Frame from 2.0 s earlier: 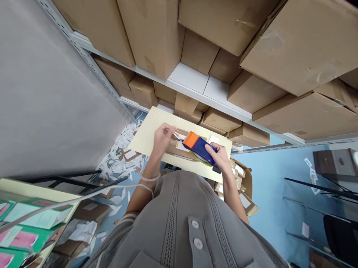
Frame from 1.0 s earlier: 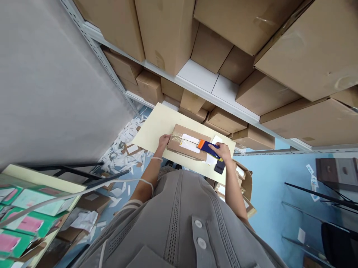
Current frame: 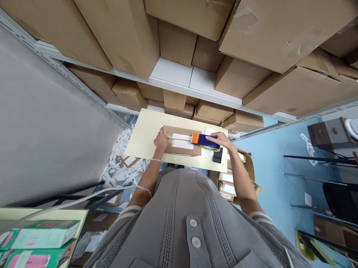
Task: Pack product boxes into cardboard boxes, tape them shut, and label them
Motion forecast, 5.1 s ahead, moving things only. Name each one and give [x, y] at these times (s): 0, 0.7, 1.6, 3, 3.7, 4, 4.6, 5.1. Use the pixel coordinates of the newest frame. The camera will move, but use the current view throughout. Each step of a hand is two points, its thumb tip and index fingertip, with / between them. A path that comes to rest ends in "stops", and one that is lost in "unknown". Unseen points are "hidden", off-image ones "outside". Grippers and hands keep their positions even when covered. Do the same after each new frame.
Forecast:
small brown cardboard box: [182, 141] [181, 140] [166, 137] [168, 131] [171, 129] stops
orange and blue tape dispenser: [205, 141] [211, 143] [191, 148] [196, 149] [190, 160] [189, 151] [186, 151] [185, 153]
left hand: [165, 131]/[163, 129] [163, 131]/[163, 131] [152, 129]/[148, 130] [188, 145]/[190, 136] [194, 137]/[194, 128] stops
right hand: [207, 137]/[215, 142] [208, 140]/[216, 143] [193, 141]/[191, 145] [200, 155]/[197, 145] [195, 163]/[189, 153] [192, 153]/[187, 144] [184, 153]/[186, 145] [186, 151]/[183, 150]

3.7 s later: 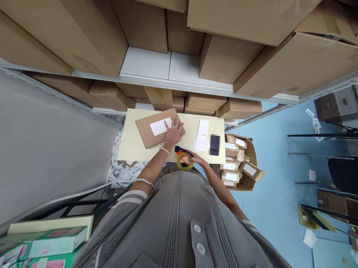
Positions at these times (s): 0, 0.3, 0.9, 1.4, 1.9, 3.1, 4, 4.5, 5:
orange and blue tape dispenser: [184, 158] [183, 149] [181, 149] [179, 152] [179, 147] [168, 149] [184, 149] [178, 148] [172, 153]
left hand: [185, 133]/[184, 124] [184, 133]/[184, 123] [184, 134]/[184, 123] [184, 133]/[184, 124] [178, 131]/[179, 122] [157, 131]/[157, 123] stops
right hand: [189, 160]/[183, 150] [186, 150]/[179, 141] [178, 151]/[179, 142] [179, 150]/[176, 148] [180, 149]/[179, 139] [169, 149]/[167, 149] [185, 149]/[182, 141] [177, 149]/[174, 142] [170, 154]/[165, 146]

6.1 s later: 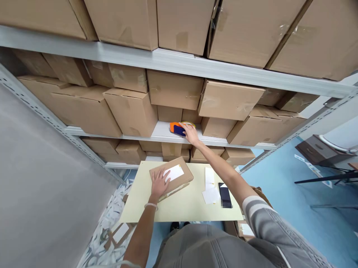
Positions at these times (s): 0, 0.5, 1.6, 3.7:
small brown cardboard box: [172, 177] [172, 177] [174, 181] [180, 184]
left hand: [169, 178]/[171, 171] [169, 178]/[170, 171] [157, 177]/[155, 180] unknown
right hand: [184, 132]/[179, 123] [186, 138]/[184, 131] [194, 182]/[193, 182] [200, 178]/[198, 182]

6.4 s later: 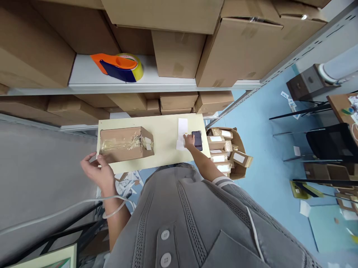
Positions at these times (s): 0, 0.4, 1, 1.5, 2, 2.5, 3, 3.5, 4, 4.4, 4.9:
white label backing sheet: [182, 144] [181, 147] [160, 144] [169, 140] [146, 150] [147, 144] [141, 143] [150, 146] [147, 152] [168, 149] [195, 146]
white shipping label: hidden hidden hidden hidden hidden hidden hidden hidden hidden [134, 133] [115, 129]
right hand: [187, 147]/[185, 137] [183, 149]/[183, 145] [162, 149]/[160, 142] [182, 127]/[172, 124] [151, 153]/[138, 146] [148, 155]/[145, 135] [151, 149]/[154, 132] [151, 143]/[151, 137] [144, 145]/[140, 139] [168, 142]/[165, 140] [197, 138]/[195, 136]

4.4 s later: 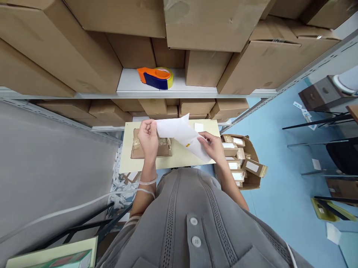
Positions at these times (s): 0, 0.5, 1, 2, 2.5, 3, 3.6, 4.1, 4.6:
small brown cardboard box: [157, 146] [157, 146] [157, 146] [157, 146] [157, 146] [157, 146] [157, 146] [148, 145] [151, 143]
white label backing sheet: [197, 144] [215, 146] [207, 148] [197, 151] stops
white shipping label: [172, 128] [155, 125] [152, 137] [167, 149] [157, 155] [147, 142] [148, 141] [147, 142] [150, 141]
left hand: [155, 121]/[156, 124] [139, 124]/[139, 127] [137, 135]/[136, 138] [149, 150]/[146, 145] [142, 158]/[139, 153] [131, 152]/[136, 151] [138, 146]/[136, 146] [134, 147]/[129, 147] [139, 136]/[131, 133]
right hand: [199, 137]/[195, 136] [217, 139]/[215, 138] unknown

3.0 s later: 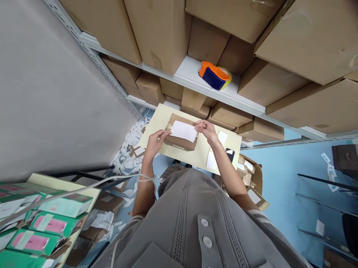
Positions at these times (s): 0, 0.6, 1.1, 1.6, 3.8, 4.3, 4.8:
small brown cardboard box: [182, 134] [182, 134] [181, 133] [182, 133] [210, 165] [190, 162] [159, 119]
white shipping label: [184, 131] [178, 130] [179, 130] [182, 130] [230, 174] [201, 170] [157, 114]
left hand: [169, 133]/[171, 134] [171, 130]/[170, 130] [168, 129]/[164, 127] [175, 121]/[169, 116] [192, 163]/[188, 153] [184, 178]/[167, 158] [156, 132]/[145, 119]
right hand: [194, 128]/[197, 125] [193, 128]/[192, 123] [193, 127]/[193, 123] [190, 135]/[200, 131] [215, 170]/[218, 156] [200, 166]/[198, 148] [174, 121]/[174, 113]

